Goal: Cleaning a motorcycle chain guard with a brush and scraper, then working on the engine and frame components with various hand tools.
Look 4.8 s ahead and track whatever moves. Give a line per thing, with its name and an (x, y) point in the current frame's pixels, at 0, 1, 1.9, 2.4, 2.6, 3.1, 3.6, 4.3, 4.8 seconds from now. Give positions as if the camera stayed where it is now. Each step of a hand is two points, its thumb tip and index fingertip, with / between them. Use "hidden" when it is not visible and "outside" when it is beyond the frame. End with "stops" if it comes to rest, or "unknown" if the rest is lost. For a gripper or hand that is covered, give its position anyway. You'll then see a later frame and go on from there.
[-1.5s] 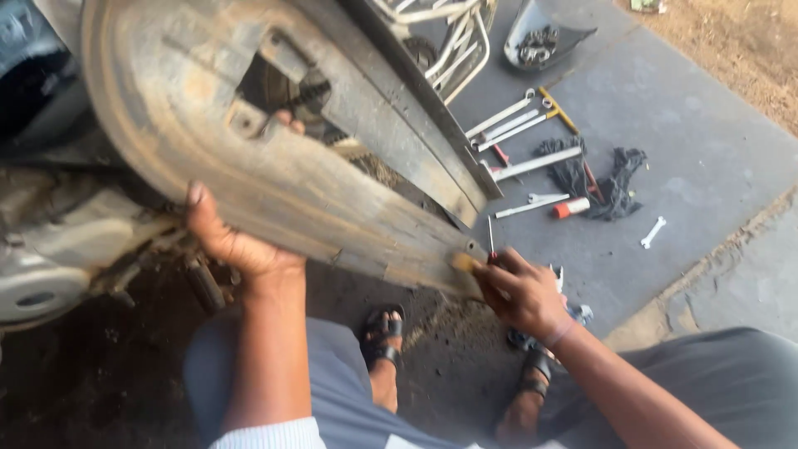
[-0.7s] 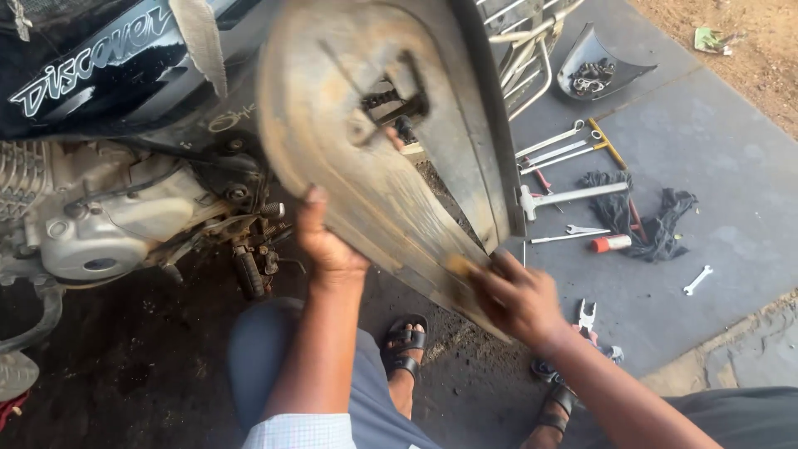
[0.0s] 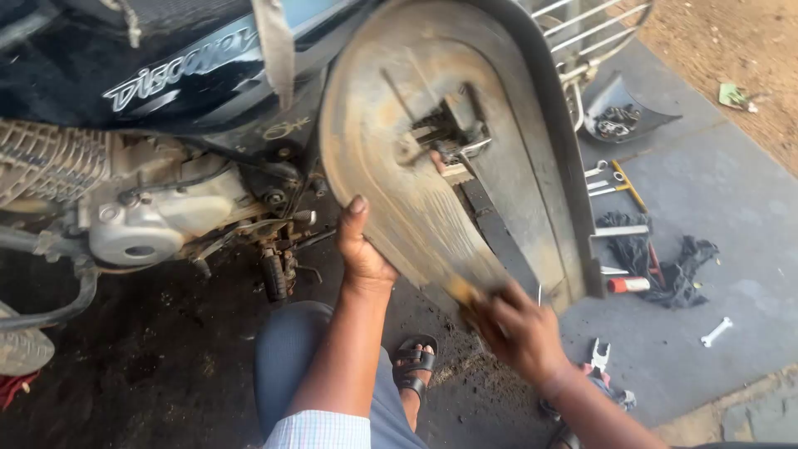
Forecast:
grey metal chain guard: (459, 168) (423, 169) (467, 180) (488, 210) (477, 210) (507, 208) (515, 204) (478, 204) (478, 190)
flat yellow scraper: (469, 296) (479, 291) (453, 251) (454, 269) (462, 286) (465, 198) (464, 195) (435, 271) (444, 260)
left hand: (362, 205)/(388, 164) (344, 210)/(382, 149) (371, 212)/(407, 173) (380, 226)/(413, 182) (404, 242)/(433, 189) (432, 246)/(454, 215) (432, 249)/(454, 202) (394, 228)/(434, 182) (390, 224)/(431, 174)
right hand: (476, 309)/(470, 292) (497, 312)/(487, 295) (469, 284)/(462, 264) (467, 285)/(459, 267) (478, 301)/(470, 284) (470, 254)/(464, 233) (469, 240)/(466, 226) (454, 299)/(444, 282) (460, 299)/(455, 281)

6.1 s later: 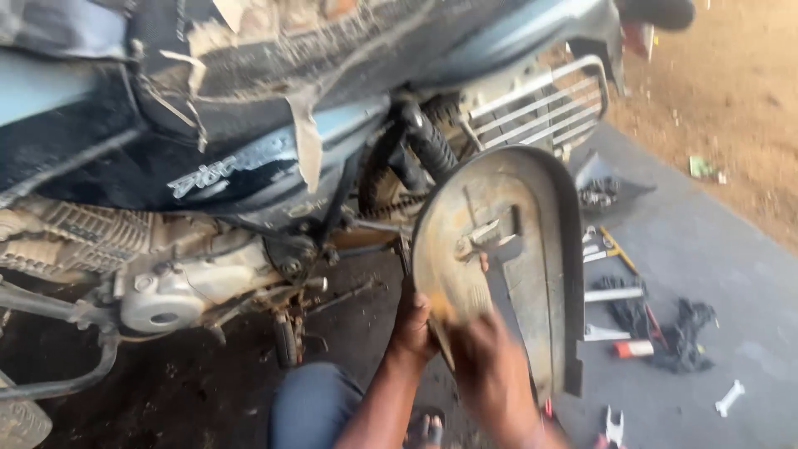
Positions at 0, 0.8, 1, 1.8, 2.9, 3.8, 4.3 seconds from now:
grey metal chain guard: (501, 268) (495, 261) (476, 225) (439, 214) (414, 230) (417, 224) (446, 244)
flat yellow scraper: (446, 312) (452, 336) (422, 240) (476, 347) (541, 378) (514, 362) (465, 360)
left hand: (424, 301)/(461, 248) (403, 284)/(446, 237) (395, 276)/(426, 253) (360, 266)/(382, 220) (318, 269)/(357, 195) (337, 271)/(366, 204) (378, 276)/(389, 213)
right hand: (458, 330)/(455, 321) (456, 341)/(459, 338) (450, 288)/(453, 274) (488, 365)/(473, 345) (538, 393)/(531, 375) (514, 369)/(506, 356) (478, 373)/(470, 357)

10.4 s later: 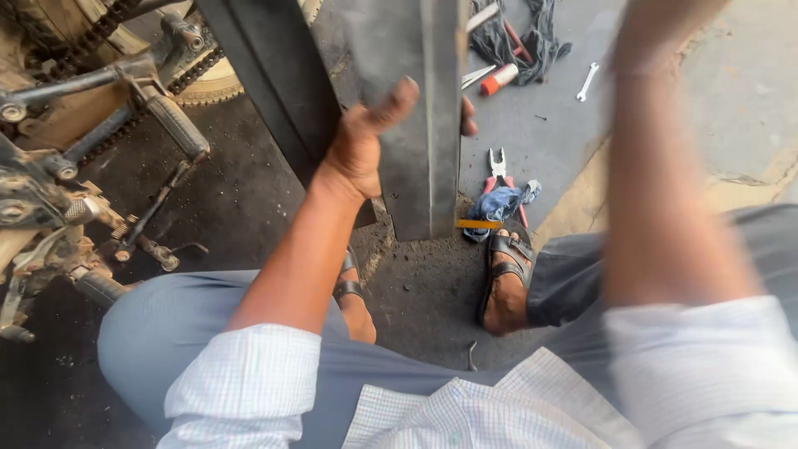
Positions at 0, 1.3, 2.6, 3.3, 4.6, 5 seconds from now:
grey metal chain guard: (362, 69) (398, 37) (363, 61) (364, 76) (364, 60) (372, 47)
flat yellow scraper: (480, 224) (512, 159) (293, 208) (300, 210) (309, 176) (282, 202)
left hand: (410, 101)/(458, 108) (421, 59)/(474, 84) (398, 77)/(454, 88) (394, 78)/(441, 86) (365, 64)/(418, 65) (372, 67)/(415, 57)

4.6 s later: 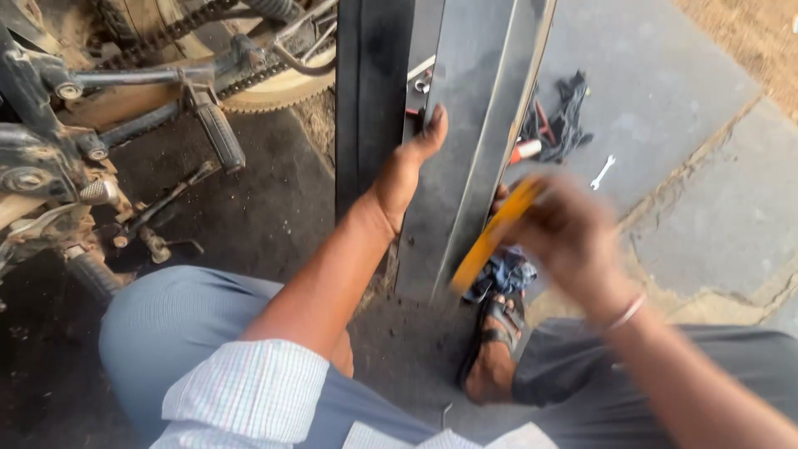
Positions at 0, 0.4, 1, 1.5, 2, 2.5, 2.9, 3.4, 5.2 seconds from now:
grey metal chain guard: (436, 100) (444, 89) (447, 96) (438, 87) (443, 89) (454, 105) (449, 108) (440, 123) (175, 299)
flat yellow scraper: (496, 234) (487, 239) (497, 204) (478, 202) (473, 234) (574, 190) (495, 247) (492, 254) (585, 269)
left hand: (440, 105)/(484, 116) (443, 109)/(480, 107) (462, 117)/(475, 102) (464, 113)/(475, 100) (455, 116)/(466, 100) (412, 95)/(506, 136) (394, 98)/(497, 123) (378, 94)/(491, 124) (268, 225)/(227, 207)
right hand: (505, 227)/(512, 180) (504, 216)/(517, 177) (477, 219)/(490, 181) (473, 214)/(484, 175) (487, 218)/(498, 184) (596, 176)/(618, 148) (514, 234)/(523, 206) (507, 249)/(518, 224) (499, 284)/(498, 269)

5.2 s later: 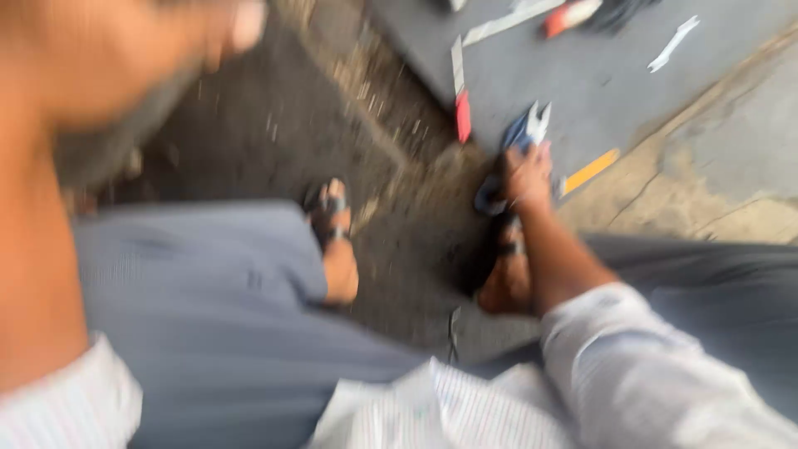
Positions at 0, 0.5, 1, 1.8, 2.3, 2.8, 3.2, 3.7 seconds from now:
grey metal chain guard: (118, 143) (60, 44) outside outside outside outside outside outside
blue cloth rag: (510, 156) (636, 80) (517, 189) (601, 87) stops
right hand: (515, 163)/(516, 146) (670, 71)/(690, 46) (551, 129)/(548, 115) (548, 46)/(510, 29) outside outside outside outside

